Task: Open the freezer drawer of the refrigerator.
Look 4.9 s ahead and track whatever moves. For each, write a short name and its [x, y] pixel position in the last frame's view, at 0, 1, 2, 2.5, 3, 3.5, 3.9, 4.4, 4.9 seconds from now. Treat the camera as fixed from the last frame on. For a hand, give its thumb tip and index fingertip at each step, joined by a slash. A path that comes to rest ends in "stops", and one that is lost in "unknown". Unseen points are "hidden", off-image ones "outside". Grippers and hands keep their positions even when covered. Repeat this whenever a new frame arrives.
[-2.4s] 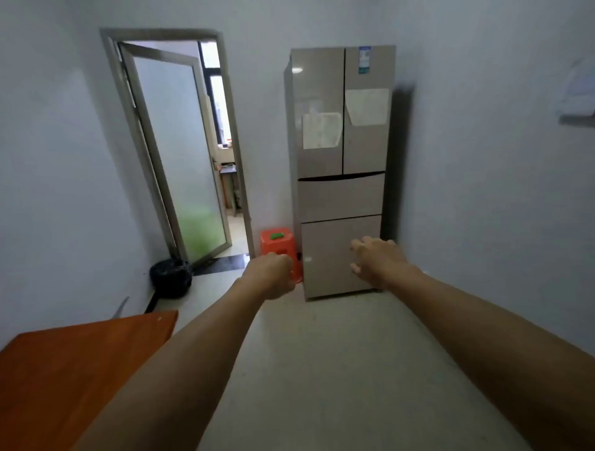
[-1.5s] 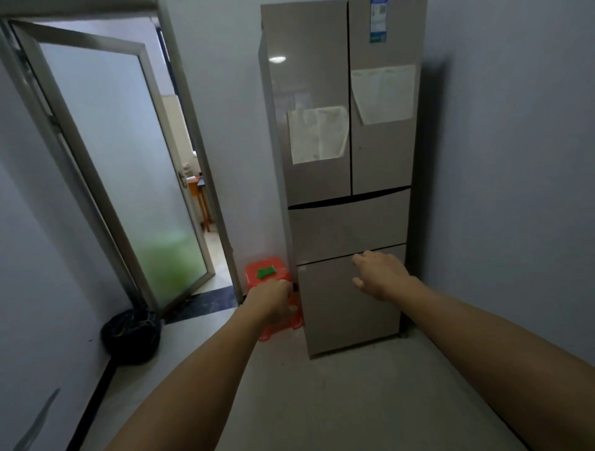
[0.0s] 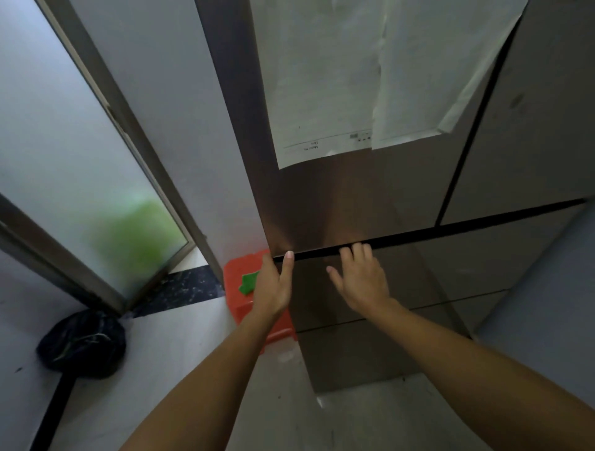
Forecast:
freezer compartment door: [414, 274] [513, 383] outside outside [594, 293] stops
clear plastic freezer drawer: hidden [386, 249] [386, 249] [386, 249] [386, 249] [386, 249] [383, 248] [394, 260] [409, 284]
left hand: [291, 252]/[286, 256] [417, 366]/[394, 378] outside outside [444, 310]/[437, 313] [348, 278]/[353, 281] [331, 252]/[340, 246] [339, 263]/[357, 255] [358, 321]/[374, 309]
right hand: [330, 270]/[345, 261] [567, 436]/outside outside outside [571, 304]/[563, 295] [454, 238]/[445, 242] [459, 221]/[438, 218] [469, 231]/[446, 232] [521, 277]/[483, 279]

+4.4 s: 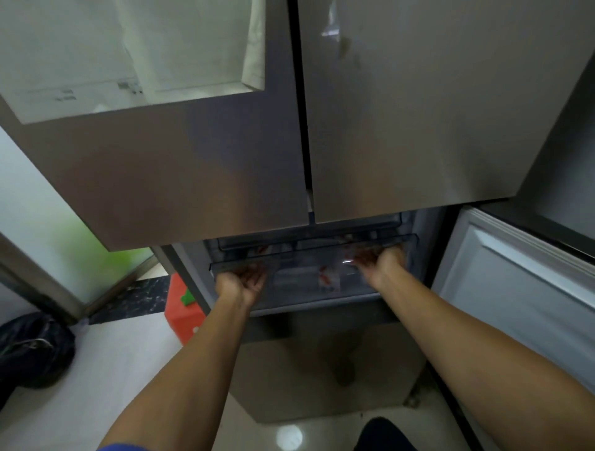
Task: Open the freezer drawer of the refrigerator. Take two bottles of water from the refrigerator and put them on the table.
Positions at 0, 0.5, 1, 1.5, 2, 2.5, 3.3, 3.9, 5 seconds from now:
clear plastic freezer drawer: [316, 272] [320, 299] [328, 315] stops
water bottle with red label: hidden [355, 388] [355, 388] [355, 388] [317, 323] [351, 265] [310, 248] [163, 270] outside
water bottle with red label: hidden [269, 325] [269, 325] [269, 325] [269, 325] [269, 325] [269, 325] [268, 329] [262, 306]
left hand: [230, 269]/[251, 261] [219, 339]/[250, 326] [218, 378]/[246, 371] [255, 388]/[267, 400] [246, 342]/[247, 348] [247, 336]/[250, 338] [254, 274]/[247, 291] [163, 282]/[151, 305] [113, 235]/[78, 262]
right hand: [392, 240]/[368, 240] [433, 297]/[397, 297] [454, 343]/[413, 343] [370, 356]/[363, 383] [361, 344]/[350, 312] [339, 302]/[345, 286] [303, 273]/[294, 305] [262, 300]/[274, 290] [228, 258]/[249, 255]

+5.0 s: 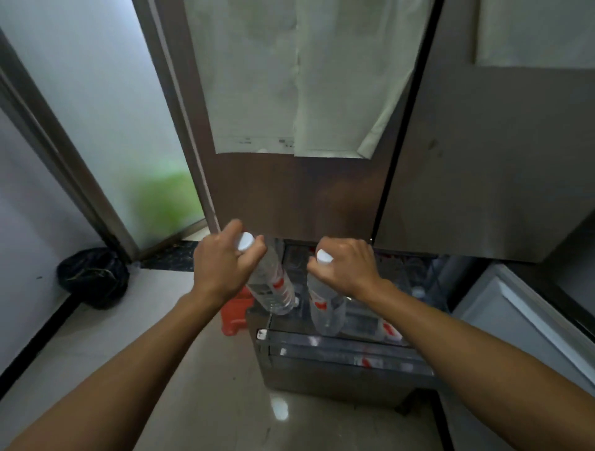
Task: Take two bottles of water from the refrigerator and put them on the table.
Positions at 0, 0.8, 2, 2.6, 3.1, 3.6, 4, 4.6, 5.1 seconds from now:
water bottle with red label: [270, 279] outside hidden hidden hidden hidden hidden hidden hidden
water bottle with red label: [326, 298] outside hidden hidden hidden hidden hidden hidden hidden
right hand: [312, 260]/[324, 260] outside unknown

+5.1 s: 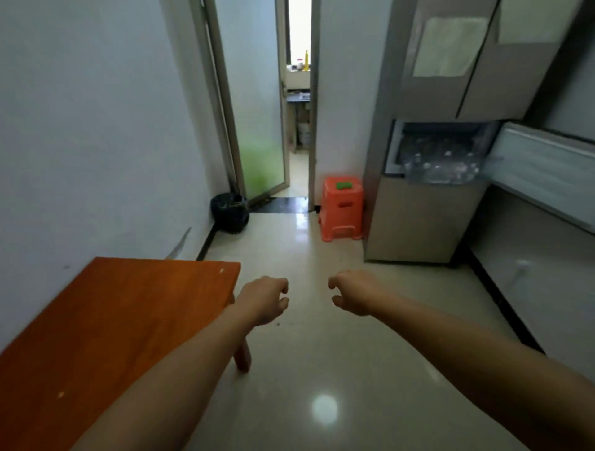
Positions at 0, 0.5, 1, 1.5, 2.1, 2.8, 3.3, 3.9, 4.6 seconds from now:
water bottle with red label: hidden hidden hidden [456, 153] [456, 153] [458, 149] [466, 144] [441, 148] [433, 142]
left hand: [290, 296]/[287, 288] [399, 236]/[396, 232] [426, 180]/[423, 181] [443, 156]/[442, 157] [446, 151]/[442, 154] [440, 156]/[436, 161] [442, 135]/[440, 142] [444, 125]/[436, 130] [436, 132]/[429, 135]
right hand: [333, 297]/[329, 283] [434, 241]/[433, 236] [462, 188]/[465, 189] [474, 155]/[475, 156] [469, 146]/[472, 147] [454, 147]/[461, 152] [477, 141]/[472, 139] [448, 159]/[441, 152] [451, 145]/[453, 153]

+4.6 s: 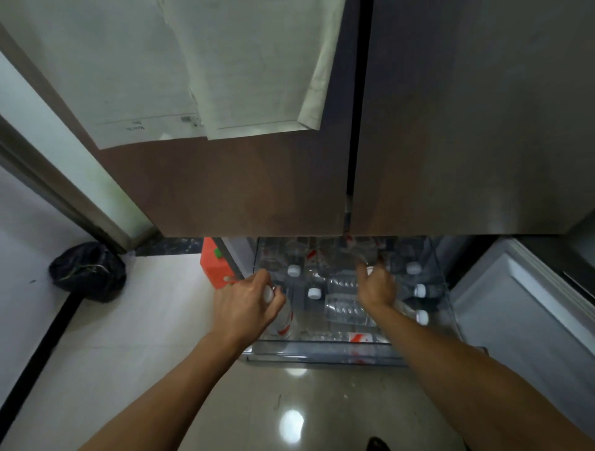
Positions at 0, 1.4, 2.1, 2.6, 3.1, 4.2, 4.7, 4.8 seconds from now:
water bottle with red label: [277, 312] outside hidden hidden hidden hidden hidden hidden
water bottle with red label: [367, 255] outside hidden hidden hidden hidden hidden hidden
left hand: [279, 288]/[265, 289] outside unknown
right hand: [362, 260]/[368, 273] outside unknown

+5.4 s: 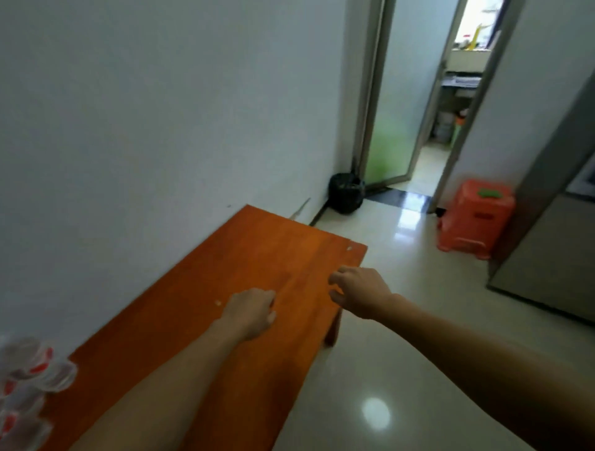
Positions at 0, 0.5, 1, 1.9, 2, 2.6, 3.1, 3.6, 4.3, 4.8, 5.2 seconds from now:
left hand: [278, 307]/[271, 301] [539, 286]/[528, 278] outside outside outside outside outside outside outside outside outside
right hand: [326, 288]/[330, 283] outside outside outside outside outside outside outside outside outside outside

